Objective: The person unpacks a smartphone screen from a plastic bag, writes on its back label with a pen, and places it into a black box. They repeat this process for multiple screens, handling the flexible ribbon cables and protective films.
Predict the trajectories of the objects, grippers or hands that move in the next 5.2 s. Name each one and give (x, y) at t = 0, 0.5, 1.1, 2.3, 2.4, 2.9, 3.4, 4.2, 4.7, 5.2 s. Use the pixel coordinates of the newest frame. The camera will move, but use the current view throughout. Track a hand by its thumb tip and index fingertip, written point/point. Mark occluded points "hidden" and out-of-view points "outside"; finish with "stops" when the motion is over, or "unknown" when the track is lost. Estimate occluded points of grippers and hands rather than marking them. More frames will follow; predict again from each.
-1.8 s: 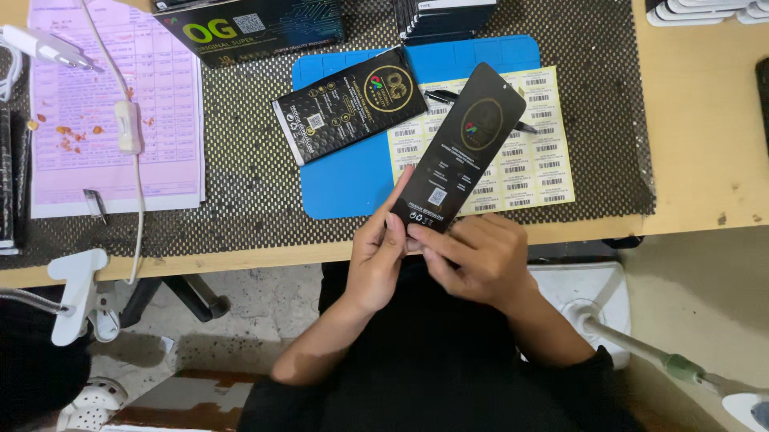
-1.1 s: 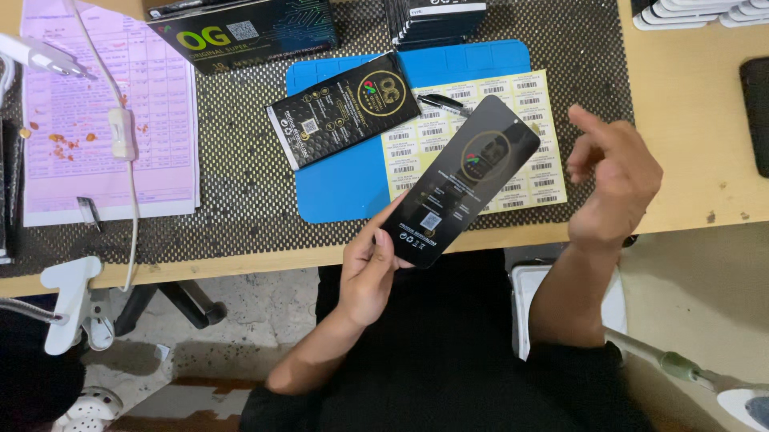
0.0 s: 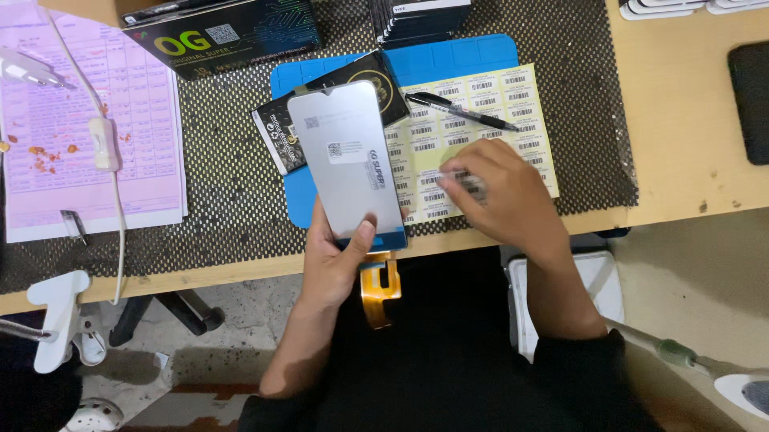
phone screen with orange ribbon cable (first): (348, 166) (340, 163) (347, 164) (374, 176) (364, 176) (375, 212) (398, 202) (399, 194) stops
black pen: (463, 113) (463, 113) (463, 113) (463, 113) (463, 113) (463, 113) (468, 117) (498, 214) stops
small white barcode sticker: (429, 180) hidden hidden (370, 186) (364, 185) (381, 214) (402, 201) (409, 198) stops
left hand: (370, 216)/(362, 182) (358, 208)/(338, 171) (364, 209)/(345, 168) (390, 227)/(376, 190) (384, 227)/(363, 191) (362, 209)/(366, 179) (373, 199)/(391, 177) (383, 209)/(392, 181) (387, 205)/(393, 176) (396, 211)/(395, 182)
right hand: (441, 179)/(445, 171) (425, 181)/(431, 173) (423, 187)/(419, 175) (371, 190)/(365, 142) (355, 190)/(386, 136) (421, 176)/(427, 117) (482, 137)/(486, 124) (422, 190)/(447, 209) (430, 175)/(447, 208) (433, 177)/(443, 206)

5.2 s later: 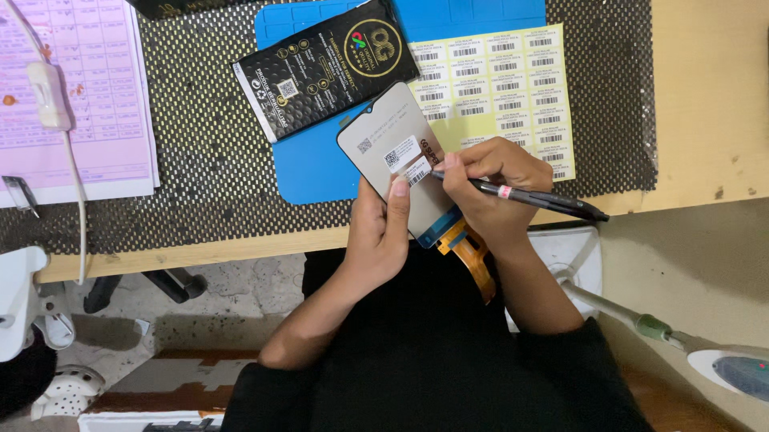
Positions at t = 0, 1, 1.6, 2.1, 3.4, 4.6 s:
phone screen with orange ribbon cable (first): (402, 164) (402, 165) (402, 169) (400, 61) outside outside
black OG plastic bag (first): (326, 70) (326, 70) (326, 70) (326, 70) (339, 53) outside
black pen: (521, 197) (523, 202) (590, 160) (528, 89) stops
small white barcode sticker: (417, 172) (418, 173) (411, 176) (420, 84) outside outside
left hand: (403, 187)/(401, 152) (402, 186)/(402, 149) (381, 177)/(381, 130) (382, 82)/(392, 21) (390, 111)/outside (414, 35)/outside
right hand: (448, 149)/(457, 183) (452, 149)/(464, 189) (501, 118)/(517, 160) (501, 43)/(459, 23) outside outside

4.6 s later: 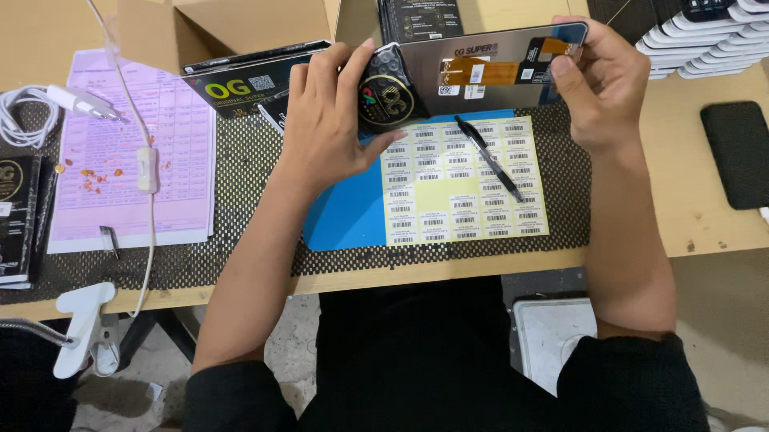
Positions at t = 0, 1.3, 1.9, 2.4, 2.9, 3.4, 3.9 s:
phone screen with orange ribbon cable (first): (481, 72) (455, 105) hidden hidden hidden hidden hidden
black OG plastic bag (first): (354, 100) (390, 124) (387, 106) (252, 15) (236, 30) (251, 55) (251, 55)
black OG plastic bag (second): (427, 19) (427, 19) (427, 19) (427, 19) (427, 19) (486, 2) (410, 97)
left hand: (409, 128)/(367, 47) (439, 154)/(417, 85) (429, 139)/(389, 58) (237, 46)/(256, 32) (242, 41)/(267, 12) (344, 61)/(323, 9) (432, 131)/(392, 54)
right hand: (556, 54)/(554, 28) (456, 117)/(478, 93) (439, 120)/(440, 79) (478, 79)/(483, 42) (460, 64)/(454, 46) (493, 72)/(533, 33) (425, 174)/(428, 102)

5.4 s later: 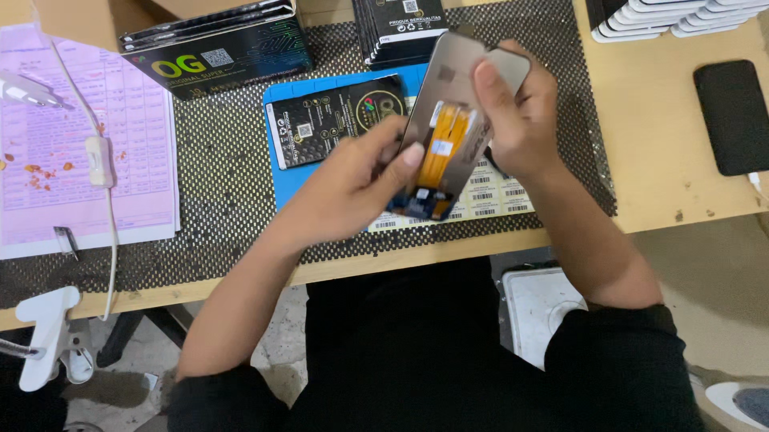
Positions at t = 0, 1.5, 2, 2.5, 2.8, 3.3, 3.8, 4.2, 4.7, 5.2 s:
phone screen with orange ribbon cable (second): (457, 124) (400, 144) (398, 145) (381, 149) (386, 142) (393, 138) (410, 125) (471, 96) (440, 70) (439, 78)
left hand: (422, 155)/(423, 161) (403, 275)/(410, 257) (381, 272)/(406, 272) (400, 263)/(401, 255) (397, 263)/(400, 260) (413, 270)/(413, 259) (403, 269)/(414, 271) (421, 285)/(421, 249) (426, 298)/(434, 281) (426, 302)/(428, 285)
right hand: (480, 68)/(479, 90) (445, 210)/(429, 223) (440, 212)/(432, 230) (422, 216)/(418, 239) (424, 207)/(420, 232) (431, 207)/(425, 230) (443, 196)/(446, 226) (498, 136)/(529, 182) (476, 95)/(504, 134) (471, 109)/(505, 148)

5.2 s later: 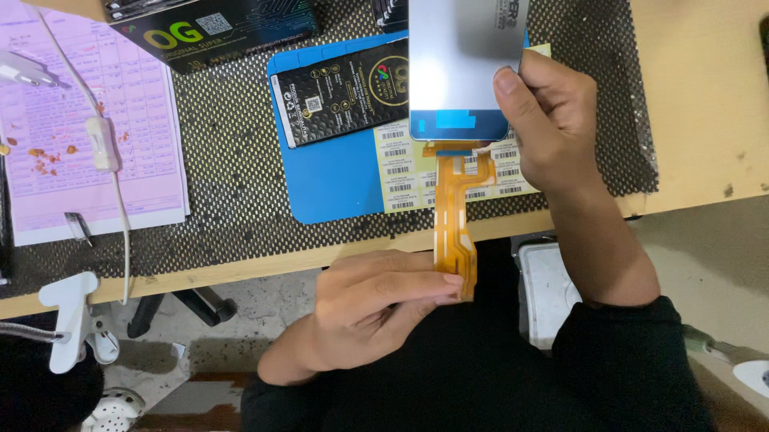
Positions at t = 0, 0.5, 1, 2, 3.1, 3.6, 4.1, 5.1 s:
phone screen with orange ribbon cable (second): (466, 36) (466, 43) (467, 43) (433, 72) (410, 109) (402, 170) (405, 233) (397, 148)
left hand: (450, 296)/(453, 280) (444, 302)/(449, 287) (443, 301)/(445, 289) (421, 322)/(422, 308) (431, 407)/(417, 362) (437, 283)/(432, 318) (448, 310)/(423, 274) (332, 203)/(333, 180)
right hand: (502, 73)/(540, 119) (500, 80)/(533, 126) (502, 80)/(518, 123) (468, 147)/(518, 188) (444, 184)/(467, 213) (456, 228)/(468, 260) (454, 223)/(442, 276) (486, 121)/(482, 99)

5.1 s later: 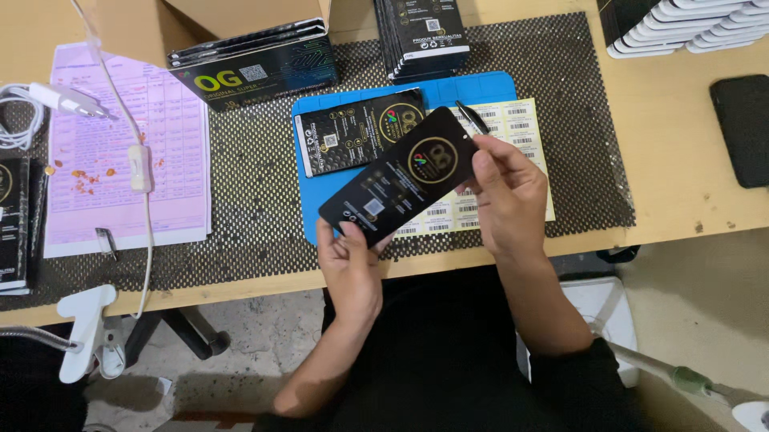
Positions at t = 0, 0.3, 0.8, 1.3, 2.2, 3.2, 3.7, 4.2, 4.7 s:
phone screen with orange ribbon cable (second): (402, 178) (446, 188) (388, 170) (402, 159) (407, 172) (395, 143) (460, 221) (447, 232) (435, 226)
clear printed protective film: (402, 178) (446, 188) (405, 252) (498, 254) (469, 256) (464, 237) (477, 212) (456, 225) (438, 228)
left hand: (344, 223)/(344, 204) (419, 260)/(394, 219) (410, 257)/(397, 230) (418, 254)/(355, 195) (404, 252)/(362, 203) (396, 235)/(347, 179) (417, 250)/(436, 209) (372, 201)/(410, 198) (353, 205)/(386, 212)
right hand: (480, 157)/(476, 139) (520, 136)/(526, 133) (436, 299)/(436, 299) (577, 199)/(574, 198) (542, 218)/(540, 210) (540, 195)/(533, 194) (552, 168)/(551, 172) (562, 192)/(558, 199) (531, 198)/(526, 208)

